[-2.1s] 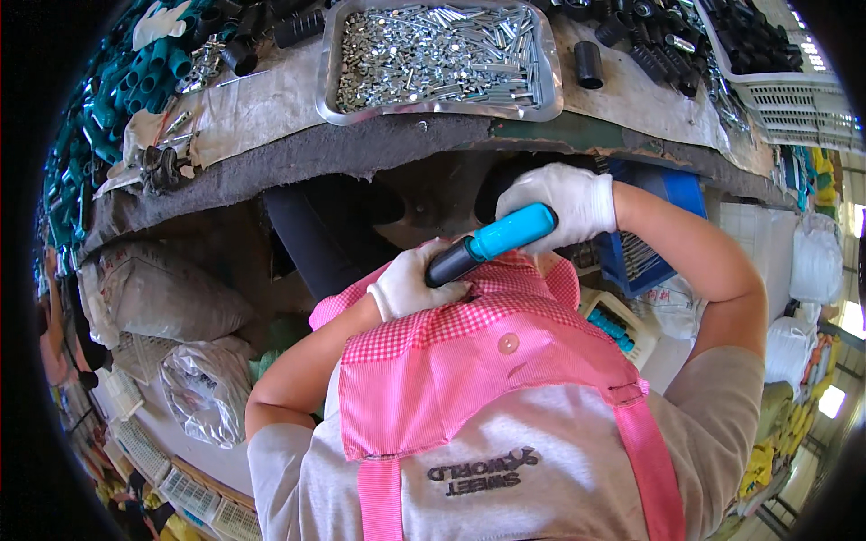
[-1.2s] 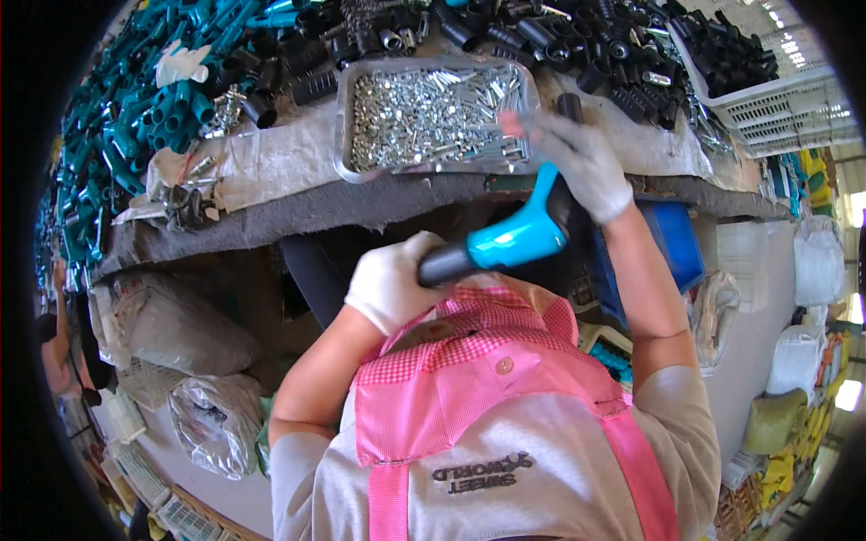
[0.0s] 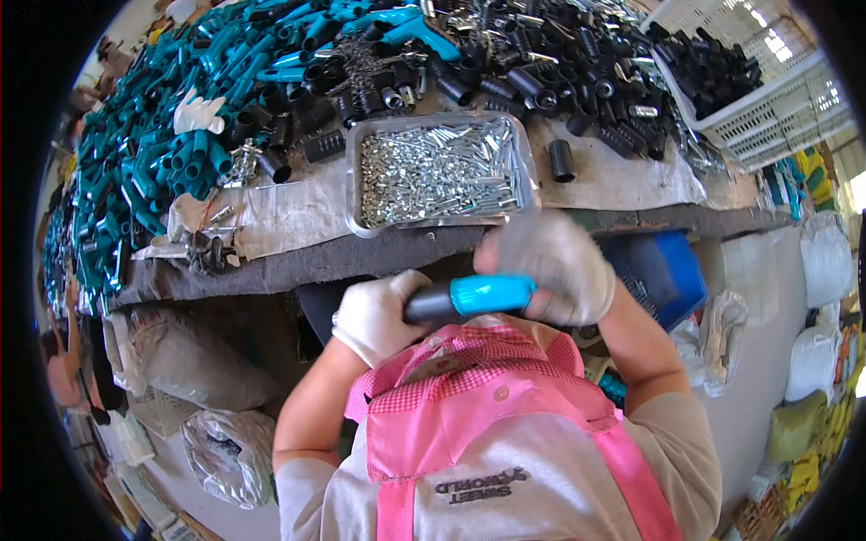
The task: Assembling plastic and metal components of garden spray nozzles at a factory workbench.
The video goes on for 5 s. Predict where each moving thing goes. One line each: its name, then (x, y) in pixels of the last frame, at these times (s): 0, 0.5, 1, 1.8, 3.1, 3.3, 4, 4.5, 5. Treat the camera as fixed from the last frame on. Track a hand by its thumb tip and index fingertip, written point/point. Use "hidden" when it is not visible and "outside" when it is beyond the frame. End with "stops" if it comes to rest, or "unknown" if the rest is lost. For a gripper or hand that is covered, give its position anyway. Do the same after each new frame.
teal spray gun body with black grip: (457, 298) (325, 243) (264, 308) (355, 283) (402, 287) (382, 295) (402, 302) (402, 316) (395, 315)
small metal nozzle tip: hidden hidden hidden (416, 204) (440, 189) (411, 196) hidden hidden hidden
black ribbed nozzle with metal tip: hidden hidden hidden hidden hidden (514, 75) (470, 266) (473, 279) (476, 266)
left hand: (435, 320)/(430, 289) (266, 239)/(258, 194) (209, 287)/(225, 256) (386, 272)/(389, 246) (407, 265)/(427, 255) (392, 274)/(412, 260) (440, 301)/(441, 286) (445, 302)/(451, 295) (442, 297)/(436, 277)
right hand: (510, 280)/(495, 232) (388, 310)/(375, 234) (229, 205)/(232, 199) (405, 225)/(392, 198) (502, 108)/(497, 92) (507, 88)/(513, 73) (491, 227)/(463, 190) (506, 284)/(471, 264) (501, 284)/(478, 241)

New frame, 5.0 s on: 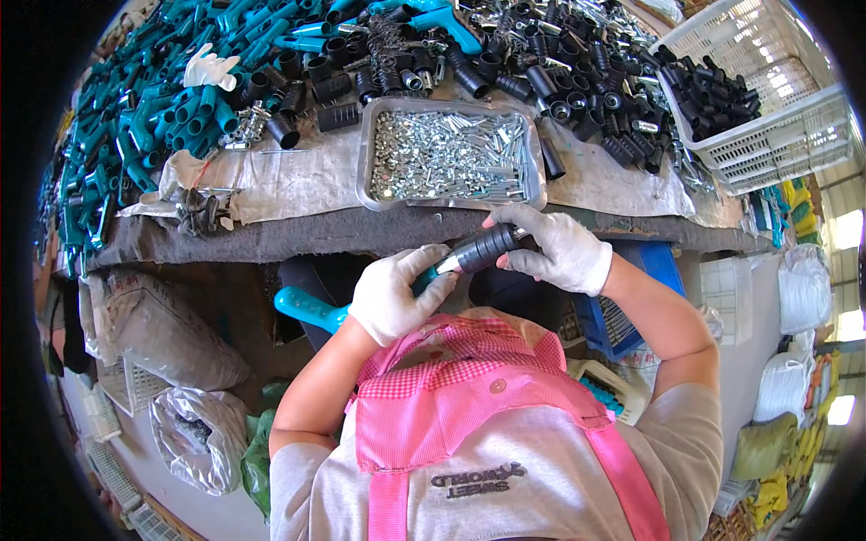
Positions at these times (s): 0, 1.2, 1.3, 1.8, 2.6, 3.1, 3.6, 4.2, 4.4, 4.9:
teal spray gun body with black grip: (395, 293) (334, 300) (327, 290) (330, 299) (346, 304) (378, 331) (356, 315) (369, 312) (368, 313) (356, 306)
black ribbed nozzle with metal tip: (484, 249) (470, 274) (473, 273) (467, 267) (469, 247) (466, 270) (458, 251) (474, 267) (471, 263) (471, 250)
left hand: (446, 278)/(439, 258) (439, 297)/(442, 272) (439, 293)/(442, 268) (428, 289)/(427, 261) (433, 271)/(429, 242) (439, 309)/(446, 296) (425, 284)/(422, 261) (430, 305)/(435, 282) (431, 298)/(433, 279) (433, 278)/(429, 245)
right hand: (507, 269)/(489, 225) (475, 300)/(471, 265) (475, 299)/(475, 265) (478, 307)/(449, 240) (476, 225)/(476, 195) (497, 295)/(459, 219) (469, 273)/(467, 216) (469, 298)/(470, 229) (475, 283)/(467, 226) (457, 263)/(475, 224)

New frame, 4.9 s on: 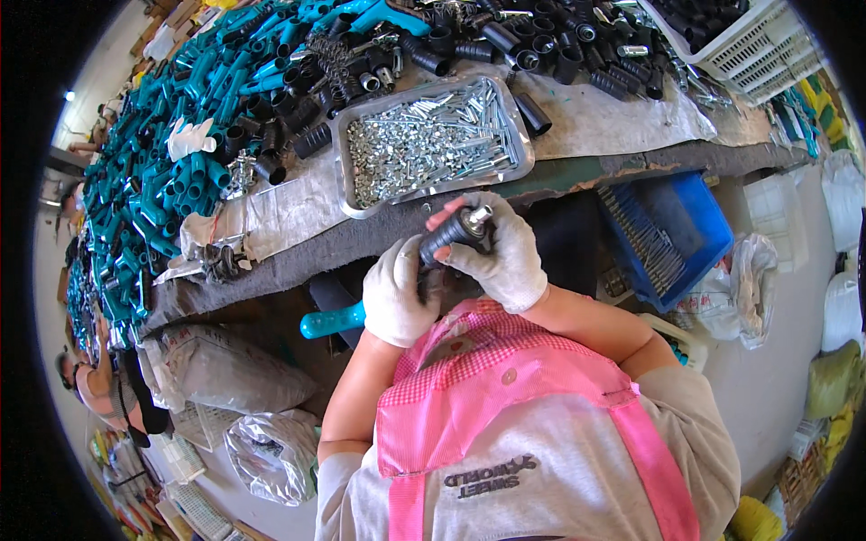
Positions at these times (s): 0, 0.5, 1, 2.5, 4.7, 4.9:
teal spray gun body with black grip: (363, 314) (386, 326) (388, 288) (506, 298) (607, 421) hidden
black ribbed nozzle with metal tip: (453, 235) (454, 259) (298, 206) hidden hidden hidden
left hand: (433, 269)/(418, 239) (439, 305)/(446, 286) (343, 256)/(348, 206) (479, 272)/(483, 282) (437, 273)/(433, 267) (454, 282)/(456, 274)
right hand: (441, 252)/(451, 208) (479, 282)/(438, 221) (444, 346)/(408, 260) (510, 303)/(509, 286) (598, 418)/(612, 411) (602, 404)/(604, 410)

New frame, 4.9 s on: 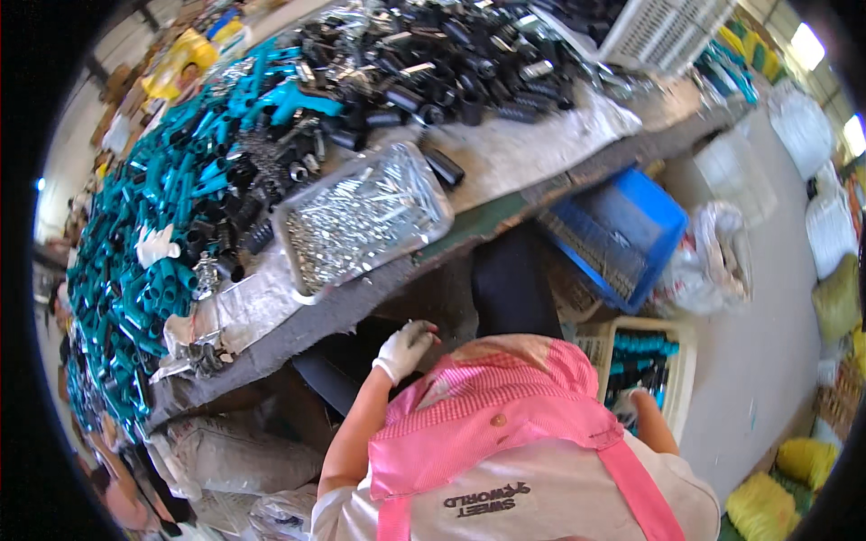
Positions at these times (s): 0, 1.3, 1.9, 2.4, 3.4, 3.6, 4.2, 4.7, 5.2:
slotted metal tube: hidden (293, 146) (325, 247) (357, 283) (464, 296) (451, 291) (457, 295) (452, 304) (460, 289)
short metal insert: hidden hidden (370, 256) (369, 288) (481, 268) hidden hidden hidden hidden
left hand: (421, 334)/(423, 327) (293, 144)/(291, 134) (305, 240)/(311, 227) (328, 279)/(340, 263) (454, 289)/(467, 277) (444, 287)/(454, 281) (445, 288)/(456, 279) (441, 297)/(451, 287) (446, 287)/(459, 271)
right hand: (603, 412)/(606, 417) (326, 97)/(323, 89) (381, 260)/(361, 227) (377, 294)/(345, 248) (492, 263)/(482, 248) (591, 245)/(591, 242) (608, 268)/(613, 266) (608, 268)/(616, 266) (584, 250)/(570, 247)

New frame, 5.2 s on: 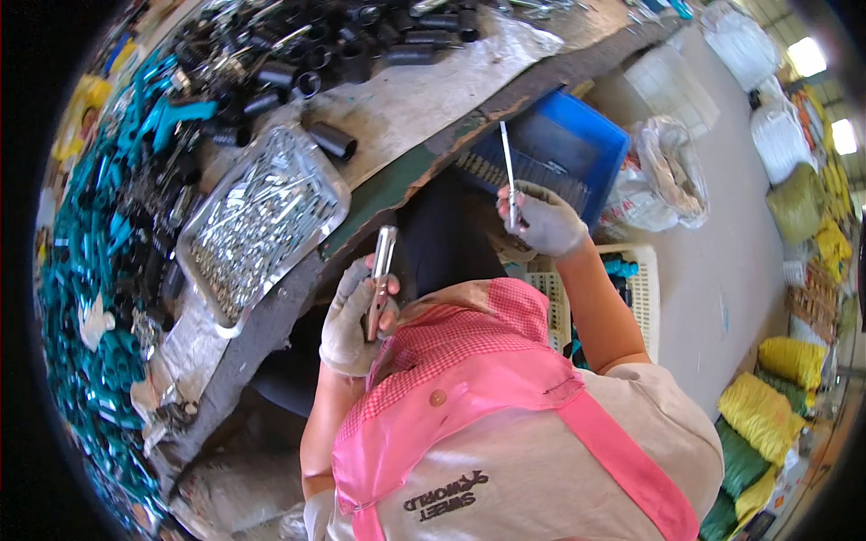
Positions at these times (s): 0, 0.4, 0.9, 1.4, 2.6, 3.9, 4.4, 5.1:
slotted metal tube: (380, 277) (309, 257) (302, 321) (312, 328) (343, 334) (248, 364) (237, 365) (235, 351)
thin metal rod: (510, 180) (359, 282) (364, 215) (357, 239) (371, 271) hidden hidden hidden
small metal spring: hidden hidden hidden hidden hidden hidden (168, 264) (224, 326)
left hand: (363, 281)/(375, 256) (321, 272)/(309, 249) (284, 330)/(294, 302) (303, 340)/(312, 314) (337, 344)/(351, 311) (249, 374)/(249, 362) (230, 373)/(232, 356) (228, 359)/(231, 341)
right hand: (514, 196)/(499, 195) (380, 286)/(376, 289) (393, 200)/(382, 188) (377, 218)/(361, 208) (381, 293)/(363, 283) (168, 270)/(168, 260) (171, 258)/(167, 248) (222, 329)/(224, 327)

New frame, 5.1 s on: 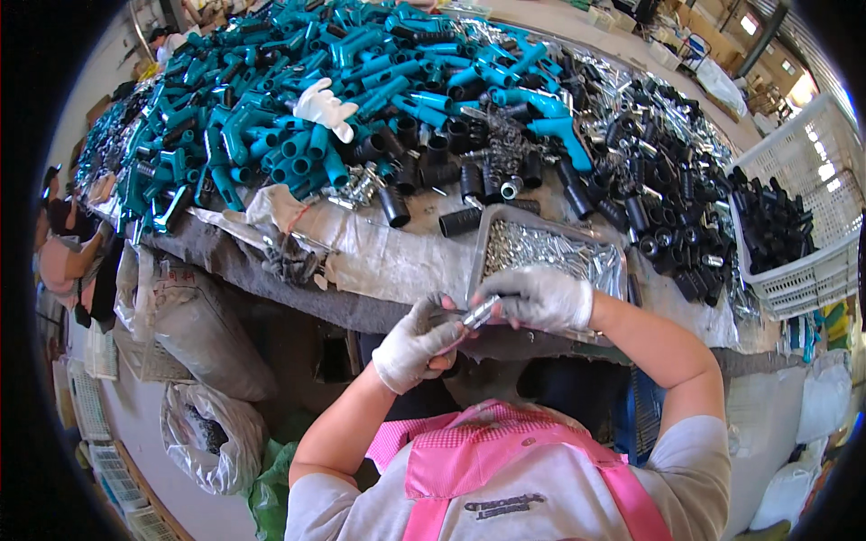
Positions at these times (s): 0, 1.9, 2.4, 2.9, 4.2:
slotted metal tube: (464, 326) (509, 394) (493, 406) (532, 378) (511, 362)
teal slotted plastic sleeve: hidden (560, 373) (539, 385) (528, 380) (532, 342)
left hand: (456, 325)/(461, 314) (523, 363)/(530, 380) (518, 361)/(531, 377) (517, 367)/(529, 372) (513, 362)/(517, 344)
right hand: (491, 310)/(477, 304) (587, 338)/(567, 352) (563, 346)/(545, 358) (548, 335)/(528, 345) (529, 359)/(536, 331)

